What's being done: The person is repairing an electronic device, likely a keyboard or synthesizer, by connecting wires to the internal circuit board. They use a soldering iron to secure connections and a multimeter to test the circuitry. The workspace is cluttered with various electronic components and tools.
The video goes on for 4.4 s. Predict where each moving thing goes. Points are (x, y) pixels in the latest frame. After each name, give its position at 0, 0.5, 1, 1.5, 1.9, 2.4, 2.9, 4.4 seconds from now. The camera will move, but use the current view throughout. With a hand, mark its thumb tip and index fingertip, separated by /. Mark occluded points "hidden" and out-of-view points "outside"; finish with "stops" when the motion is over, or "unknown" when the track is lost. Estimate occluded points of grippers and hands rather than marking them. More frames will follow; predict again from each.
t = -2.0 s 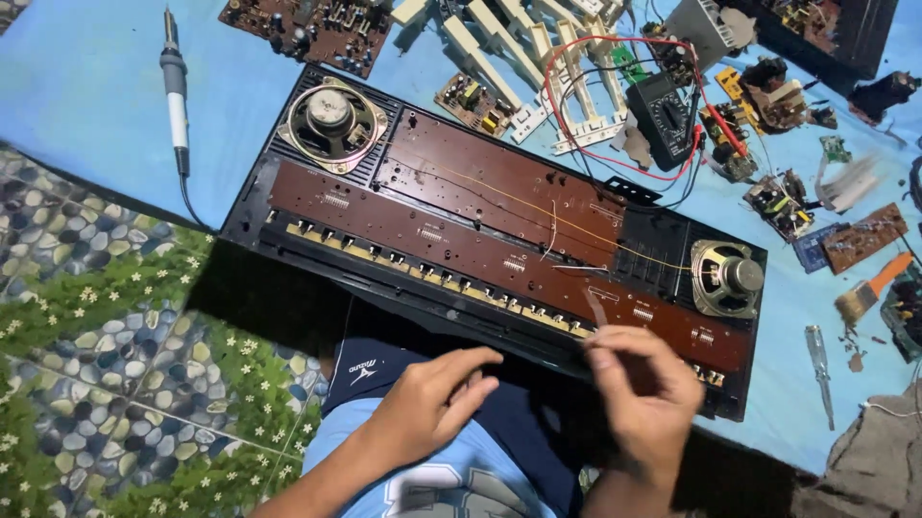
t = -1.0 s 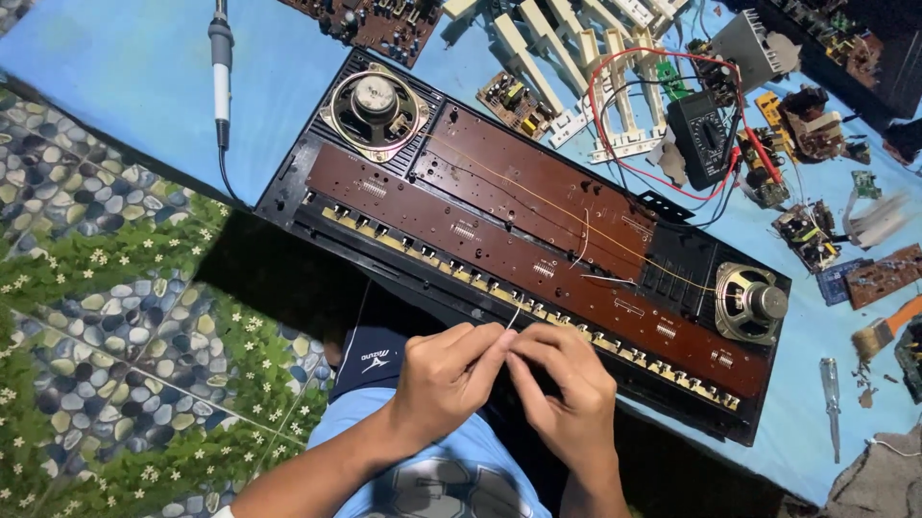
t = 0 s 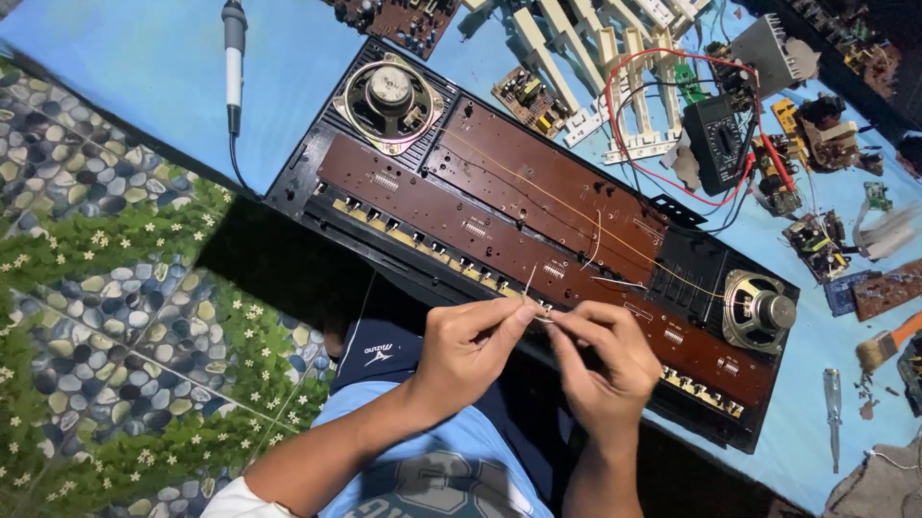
short white wire: (527, 288) (583, 279) (582, 273) (579, 260) (577, 274) (572, 260) (569, 280) (560, 265)
left hand: (526, 314)/(531, 306) (510, 300)/(511, 266) (514, 290)/(521, 263) (525, 293)/(526, 254) (520, 300)/(531, 260) (525, 288)/(530, 264) (551, 280)/(550, 255) (502, 265)/(508, 251)
right hand: (551, 328)/(559, 314) (605, 303)/(610, 288) (608, 291)/(612, 274) (604, 292)/(612, 264) (603, 291)/(607, 270) (597, 267)/(600, 266) (586, 292)/(589, 289) (566, 267)/(567, 262)

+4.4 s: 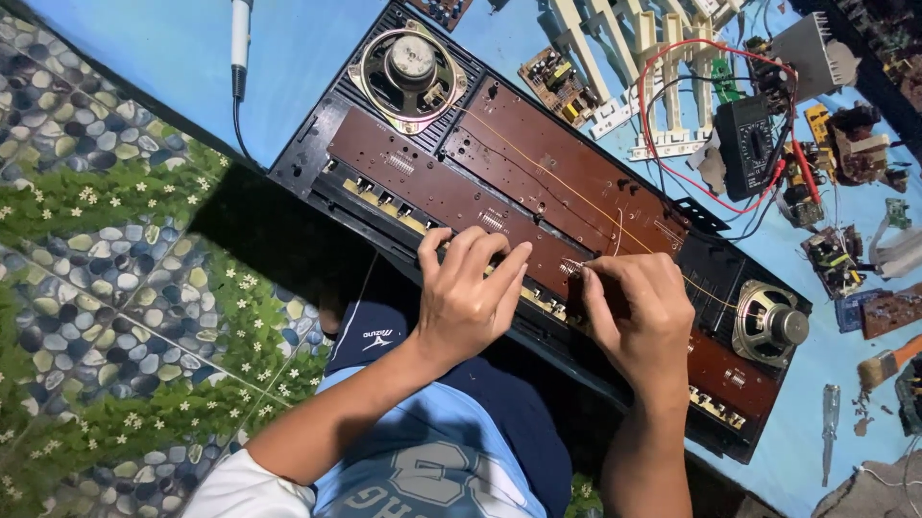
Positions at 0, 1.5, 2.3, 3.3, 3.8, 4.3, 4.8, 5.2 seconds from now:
short white wire: (581, 265) (569, 264) hidden (590, 278) (596, 276) (588, 260) stops
left hand: (522, 260)/(530, 246) (518, 261)/(524, 249) (517, 263)/(525, 251) (556, 295)/(557, 263) (555, 292)/(556, 260) stops
right hand: (587, 268)/(589, 262) (581, 269)/(578, 262) (570, 266)/(571, 263) (607, 290)/(602, 273) (612, 264)/(604, 244) (587, 234)/(582, 224) stops

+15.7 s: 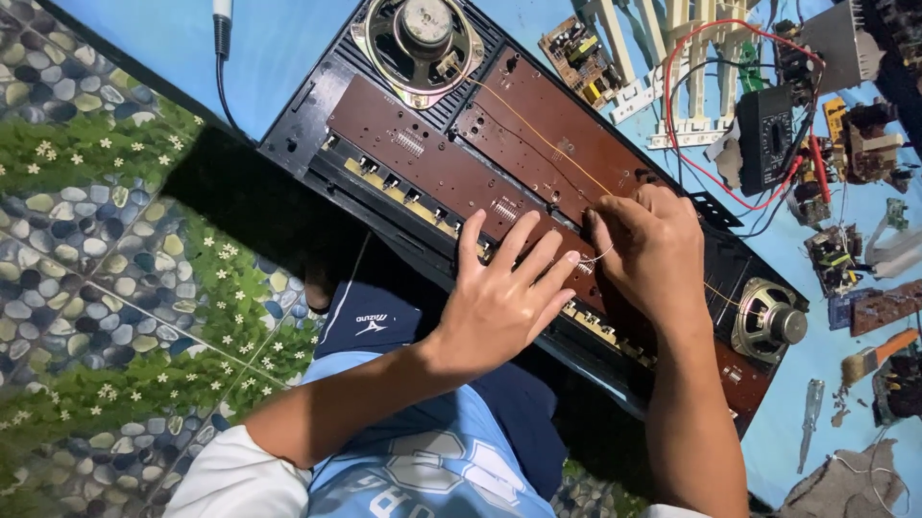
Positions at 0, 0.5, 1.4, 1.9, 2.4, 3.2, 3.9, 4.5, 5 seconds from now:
short white wire: (602, 255) (604, 256) (598, 257) (602, 253) (611, 247) (618, 250) (611, 265) (641, 261) (666, 271)
left hand: (573, 287)/(572, 259) (574, 287)/(572, 259) (574, 288)/(571, 260) (572, 287)/(572, 259) (579, 282)/(583, 247) (576, 289)/(586, 251) (561, 311)/(576, 267) (508, 352)/(534, 322) (461, 358)/(474, 350)
right hand: (594, 216)/(602, 210) (596, 219)/(601, 209) (598, 221)/(594, 212) (593, 221)/(597, 210) (588, 212)/(592, 203) (597, 216)/(595, 212) (602, 238)/(600, 230) (647, 250)/(634, 201) (897, 312)/(907, 284)

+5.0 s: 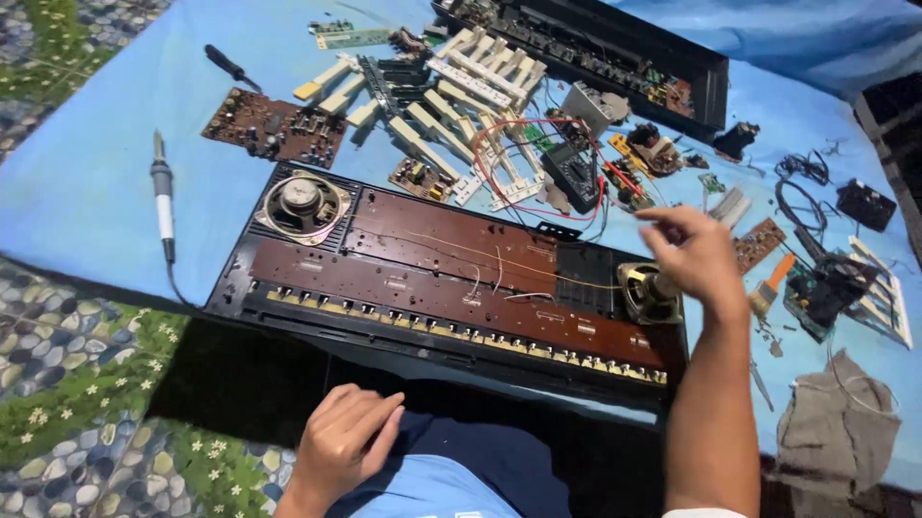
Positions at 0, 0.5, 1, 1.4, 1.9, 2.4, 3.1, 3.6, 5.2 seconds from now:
small green circuit board with yellow transformer: (666, 231) (666, 231) (666, 231) (659, 232) (672, 232) (686, 221) stops
thin reddish-brown wire: hidden hidden hidden hidden hidden (760, 229) (558, 468) hidden (587, 419)
left hand: (393, 414)/(398, 401) (362, 407)/(348, 412) (352, 408)/(343, 402) (351, 400)/(343, 402) (350, 403)/(339, 411) (347, 407)/(333, 420) (417, 441)/(419, 400) (491, 446)/(484, 458) (430, 436)/(434, 442)
right hand: (646, 233)/(638, 217) (703, 268)/(699, 257) (654, 258)/(662, 246) (648, 252)/(649, 247) (736, 202)/(734, 201) (792, 196)/(796, 196) (575, 435)/(571, 419) (509, 432)/(509, 430) (628, 397)/(628, 394)

